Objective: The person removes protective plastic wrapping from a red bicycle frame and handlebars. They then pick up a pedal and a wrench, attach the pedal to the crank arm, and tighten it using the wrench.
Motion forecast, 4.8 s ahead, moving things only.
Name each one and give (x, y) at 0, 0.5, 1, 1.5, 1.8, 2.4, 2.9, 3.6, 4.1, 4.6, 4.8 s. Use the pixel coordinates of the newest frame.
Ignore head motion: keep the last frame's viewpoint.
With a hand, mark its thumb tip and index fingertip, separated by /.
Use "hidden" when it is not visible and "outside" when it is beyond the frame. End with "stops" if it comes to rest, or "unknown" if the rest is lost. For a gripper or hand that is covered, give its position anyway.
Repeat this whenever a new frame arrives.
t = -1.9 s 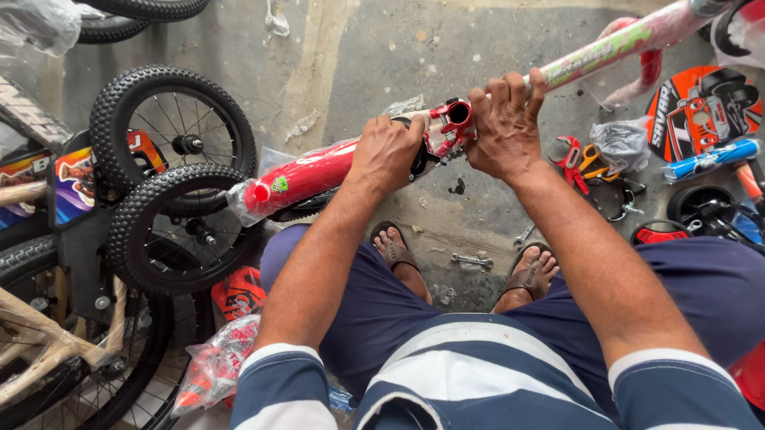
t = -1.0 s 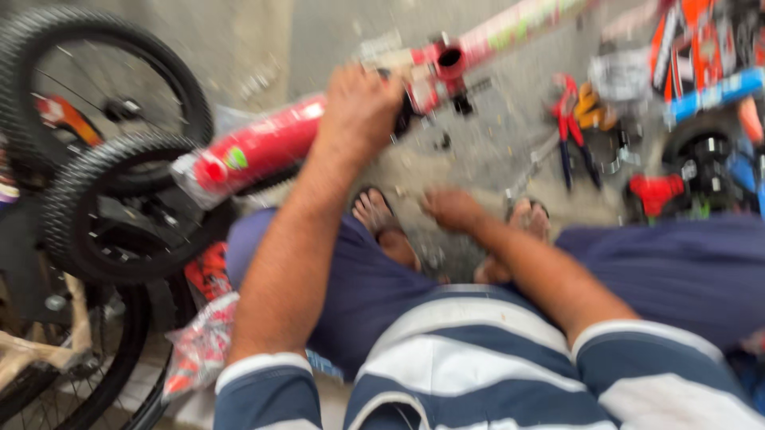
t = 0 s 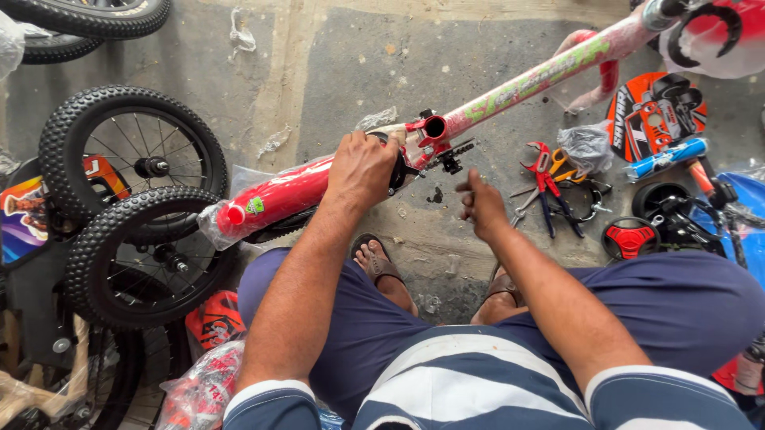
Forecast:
small silver wrench: hidden (420, 187) (419, 182) (417, 176) (415, 177) (411, 179) hidden hidden (443, 180) (416, 183) (410, 182)
left hand: (380, 166)/(390, 139) (377, 165)/(389, 137) (377, 167)/(389, 134) (377, 168)/(394, 130) (379, 168)/(391, 134) (377, 167)/(393, 130) (377, 164)/(392, 132) (374, 164)/(390, 132) (383, 183)/(384, 121) (373, 160)/(372, 128) (370, 161)/(371, 129)
right hand: (468, 176)/(457, 194) (417, 184)/(425, 193) (428, 193)/(427, 194) (414, 185)/(407, 177) (426, 169)/(422, 168) (407, 187)/(407, 174) (436, 164)/(432, 166) (426, 176)/(422, 165) (447, 184)/(443, 184) (417, 189)/(414, 175) (403, 188)/(400, 174)

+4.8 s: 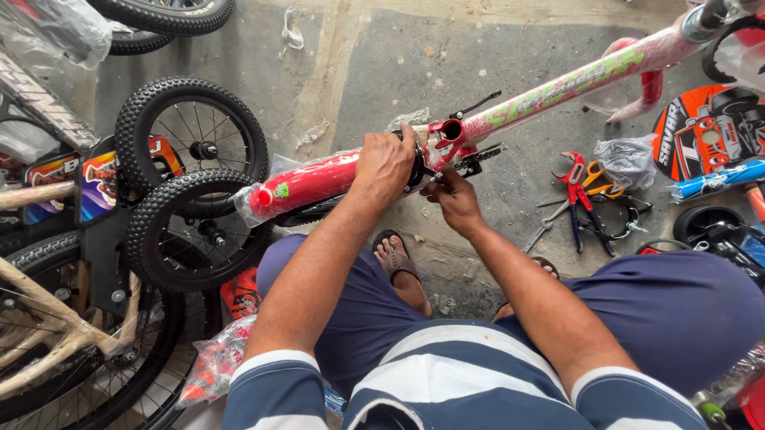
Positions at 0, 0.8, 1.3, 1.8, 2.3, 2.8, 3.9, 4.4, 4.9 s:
small silver wrench: (435, 177) (435, 178) (434, 178) (434, 178) (448, 163) (431, 177) (439, 182) (451, 186) (426, 177)
right hand: (431, 184)/(430, 171) (454, 165)/(456, 171) (429, 186)/(426, 177) (434, 184)/(430, 177) (450, 166)/(453, 175) (425, 185)/(423, 175) (448, 179)/(443, 170) (448, 189)/(445, 190) (422, 184)/(417, 179)

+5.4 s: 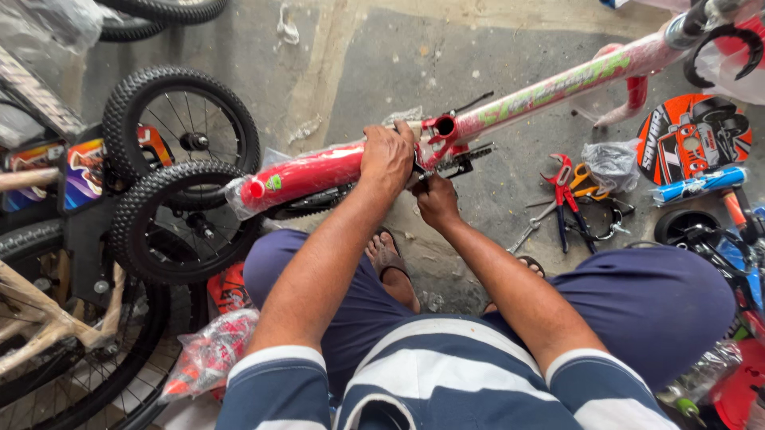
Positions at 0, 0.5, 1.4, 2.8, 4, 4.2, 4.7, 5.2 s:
right hand: (420, 185)/(415, 180) (414, 185)/(408, 181) (423, 190)/(422, 186) (428, 185)/(431, 178) (438, 187)/(435, 183) (434, 187)/(426, 182) (431, 187)/(429, 186) (437, 183)/(433, 184)

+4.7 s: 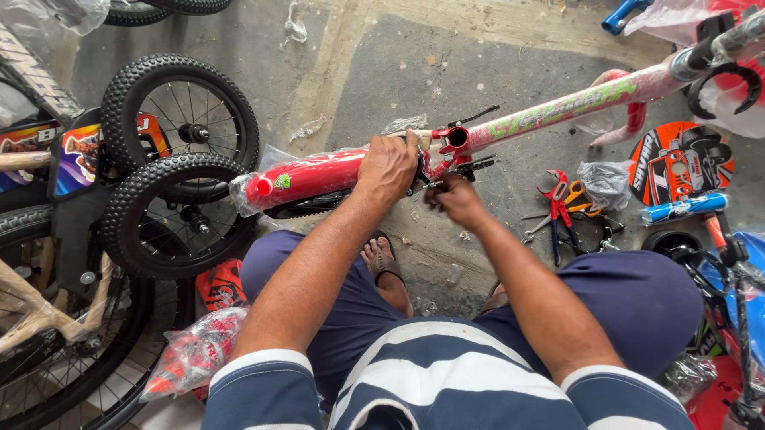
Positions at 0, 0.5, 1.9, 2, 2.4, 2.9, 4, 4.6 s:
small silver wrench: (434, 185) (437, 184) (437, 235) (432, 235) (429, 263) (433, 248) (409, 209) (424, 198)
left hand: (402, 157)/(407, 127) (402, 157)/(407, 127) (400, 178)/(399, 154) (396, 193)/(392, 182) (396, 191)/(377, 177) (391, 189)/(382, 176) stops
right hand: (430, 191)/(428, 190) (437, 188)/(433, 188) (442, 249)/(441, 244) (439, 252)/(436, 240) (440, 272)/(437, 262) (442, 261)/(442, 251) (404, 221)/(408, 211) (428, 207)/(432, 208)

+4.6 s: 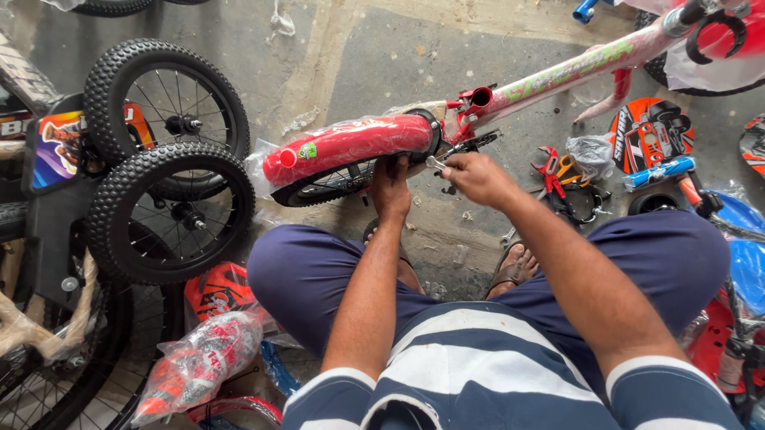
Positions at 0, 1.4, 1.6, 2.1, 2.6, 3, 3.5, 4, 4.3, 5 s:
small silver wrench: (440, 166) (520, 79) (520, 76) (490, 159) (461, 151) (454, 158) (446, 165) (451, 165) (472, 149) (459, 155)
left hand: (405, 156)/(394, 151) (420, 125)/(415, 108) (421, 125)/(419, 101) (423, 125)/(419, 101) (422, 131)/(420, 100) stops
right hand: (445, 173)/(447, 176) (524, 83)/(525, 80) (524, 82)/(525, 82) (501, 161)/(491, 159) (461, 150)/(456, 155) (457, 152)/(453, 153) (442, 176)/(437, 159) (451, 170)/(449, 168) (471, 151)/(463, 155) (461, 151)/(459, 158)

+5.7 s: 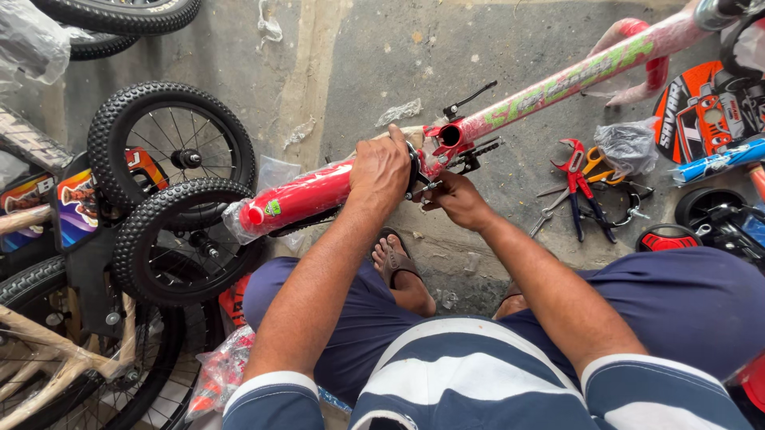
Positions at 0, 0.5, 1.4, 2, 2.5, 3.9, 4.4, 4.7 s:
small silver wrench: (430, 186) (445, 164) (433, 184) (438, 182) (439, 178) (433, 182) (435, 186) (450, 167)
right hand: (430, 193)/(423, 181) (450, 166)/(444, 166) (440, 183)/(436, 180) (441, 176)/(439, 178) (442, 172)/(439, 177) (437, 185)/(433, 178) (440, 188)/(437, 182) (454, 163)/(451, 165)

